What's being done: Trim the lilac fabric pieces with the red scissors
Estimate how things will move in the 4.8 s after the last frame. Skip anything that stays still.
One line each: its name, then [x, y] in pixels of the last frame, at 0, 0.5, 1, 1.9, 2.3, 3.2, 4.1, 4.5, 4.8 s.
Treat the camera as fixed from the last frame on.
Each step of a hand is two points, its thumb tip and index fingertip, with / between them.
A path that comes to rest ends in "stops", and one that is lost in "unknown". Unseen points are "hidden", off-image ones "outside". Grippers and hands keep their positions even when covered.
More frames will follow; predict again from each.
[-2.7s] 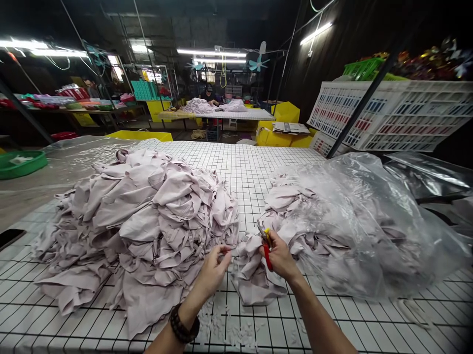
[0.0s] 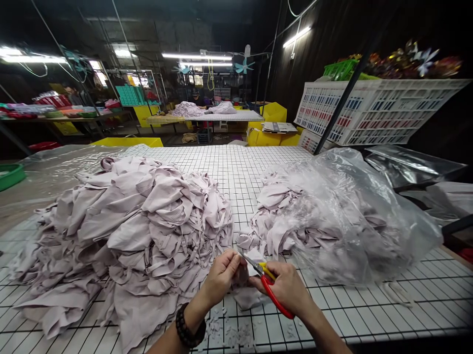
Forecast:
red and yellow scissors: [267, 280] [260, 251] [255, 231] [267, 237] [266, 248] [263, 260] [263, 269] [265, 270] [275, 248]
lilac fabric piece: [247, 280] [236, 262] [164, 182] hidden hidden hidden hidden hidden hidden
lilac fabric piece: hidden [261, 251] [257, 263] [255, 258] [255, 262] [252, 268] [251, 272] [251, 273] [249, 262]
left hand: [241, 258]/[246, 268] [221, 253]/[222, 248] [187, 186]/[184, 183] [239, 235]/[239, 237] [243, 252]/[244, 248] [239, 251]/[242, 255] [244, 256]/[246, 262] [244, 256]/[247, 264] [230, 253]/[235, 257]

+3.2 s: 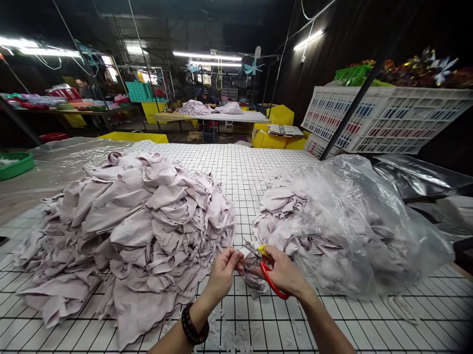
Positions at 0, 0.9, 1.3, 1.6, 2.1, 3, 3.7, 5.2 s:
red and yellow scissors: [265, 265] [264, 273] [265, 275] [277, 253] [256, 251] [271, 268] [272, 281] [265, 259]
lilac fabric piece: [254, 273] [253, 277] [254, 278] [251, 267] [241, 263] [250, 281] [257, 291] [254, 291]
left hand: [241, 253]/[243, 258] [245, 259]/[247, 266] [246, 259]/[248, 267] [231, 255]/[236, 260] [209, 253]/[213, 252] [285, 323]/[281, 341] [235, 267]/[243, 261] [239, 255]/[243, 260]
right hand: [254, 268]/[266, 264] [255, 274]/[267, 274] [255, 273]/[269, 277] [266, 258]/[272, 258] [253, 258]/[253, 249] [259, 275]/[267, 269] [271, 288]/[270, 283] [250, 264]/[258, 260]

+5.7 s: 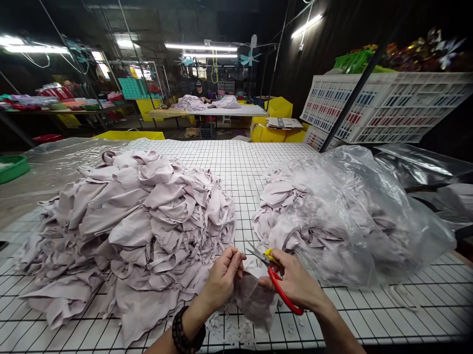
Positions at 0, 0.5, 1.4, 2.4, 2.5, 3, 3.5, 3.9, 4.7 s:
red and yellow scissors: [274, 272] [266, 277] [268, 279] [277, 265] [269, 265] [256, 282] [282, 266] [288, 270] [278, 282]
lilac fabric piece: [254, 293] [251, 298] [252, 298] [151, 159] [147, 168] hidden hidden hidden hidden
lilac fabric piece: hidden hidden hidden hidden hidden [267, 245] [267, 256] [254, 261] [249, 260]
left hand: [241, 254]/[246, 260] [243, 261]/[247, 266] [243, 261]/[246, 270] [143, 117]/[129, 120] [161, 132]/[140, 135] [267, 251]/[257, 263] [270, 258]/[270, 269] [262, 252]/[264, 262] [258, 260]/[260, 269]
right hand: [262, 280]/[274, 272] [259, 279]/[270, 273] [259, 279]/[276, 282] [271, 268]/[272, 263] [266, 266]/[267, 263] [259, 287]/[257, 286] [275, 266]/[278, 259] [274, 266]/[281, 267] [269, 282]/[282, 281]

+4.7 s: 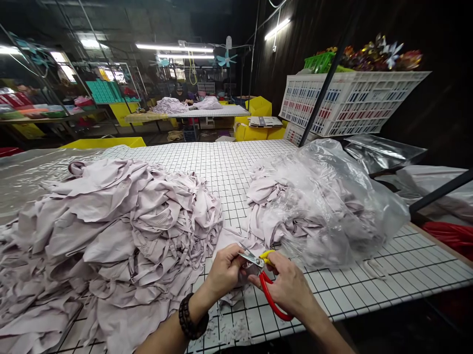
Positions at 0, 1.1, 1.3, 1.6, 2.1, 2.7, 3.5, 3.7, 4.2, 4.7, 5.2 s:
red and yellow scissors: [265, 274] [253, 234] [243, 234] [266, 235] [265, 266] [248, 261] [243, 265] [249, 277] [246, 279] [247, 282] [267, 266]
lilac fabric piece: [236, 258] [237, 263] [233, 265] [215, 243] [218, 269] [214, 275] [207, 273] [208, 272] [208, 272] [209, 275] [227, 276]
left hand: [245, 256]/[247, 265] [231, 263]/[232, 277] [212, 261]/[212, 275] [203, 200]/[198, 218] [243, 270]/[257, 295] [234, 274]/[238, 275] [218, 262]/[224, 268] [219, 262]/[225, 267] [222, 267]/[225, 278] [223, 270]/[227, 277] [231, 271]/[229, 269]
right hand: [257, 276]/[269, 273] [256, 241]/[251, 236] [243, 236]/[243, 237] [257, 246]/[257, 245] [253, 268]/[252, 267] [239, 271]/[240, 258] [232, 268]/[238, 267] [240, 284]/[251, 274] [234, 288]/[249, 276] [239, 283]/[254, 282] [254, 266]/[262, 271]

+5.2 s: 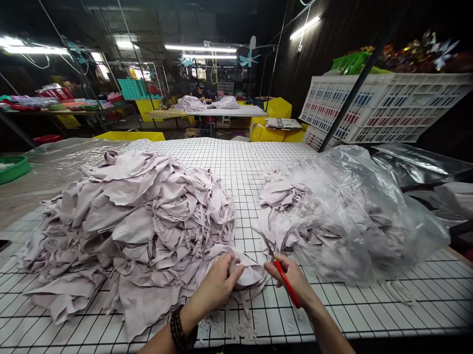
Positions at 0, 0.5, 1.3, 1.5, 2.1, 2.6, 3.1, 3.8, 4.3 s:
red and yellow scissors: [279, 268] [287, 267] [275, 263] [286, 266] [263, 259] [282, 280] [275, 280] [275, 284] [285, 237]
lilac fabric piece: [238, 272] [207, 205] hidden hidden hidden hidden hidden hidden hidden
lilac fabric piece: hidden hidden [272, 240] [274, 247] [265, 242] [264, 242] [264, 242] [263, 243] [255, 246]
left hand: [243, 268]/[240, 265] [201, 190]/[195, 191] [281, 255]/[273, 267] [274, 250]/[273, 258] [253, 261]/[256, 271] [254, 256]/[257, 265] [259, 259]/[259, 271] [257, 260]/[257, 271] [231, 239]/[234, 250]
right hand: [266, 266]/[274, 272] [282, 271]/[284, 267] [273, 266]/[274, 258] [280, 261]/[281, 259] [254, 265]/[252, 253] [270, 285]/[279, 278] [266, 283]/[276, 278] [265, 280]/[278, 287] [284, 242]/[281, 236]

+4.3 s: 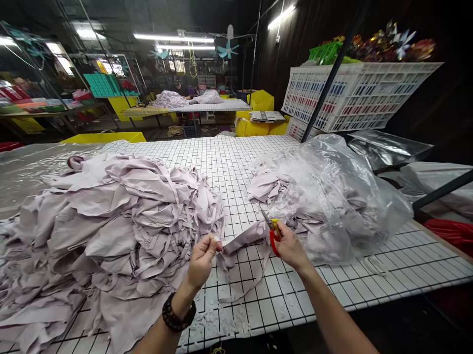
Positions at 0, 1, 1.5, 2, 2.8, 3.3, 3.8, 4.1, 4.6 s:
red and yellow scissors: [272, 229] [266, 244] [275, 256] [254, 258] [260, 274] [262, 276] [285, 262] [281, 257] [273, 244]
lilac fabric piece: [243, 242] [226, 265] [227, 263] [217, 268] [217, 270] [216, 271] [230, 265] [185, 219] hidden
left hand: [217, 239]/[221, 249] [247, 259]/[264, 280] [244, 258]/[247, 262] unknown
right hand: [271, 235]/[269, 228] [264, 243]/[269, 249] [262, 263]/[261, 254] [243, 257]/[247, 255] [253, 278]/[265, 272] [254, 278]/[270, 276] [272, 258]/[285, 265] [277, 256]/[280, 258] [267, 246]/[269, 245]

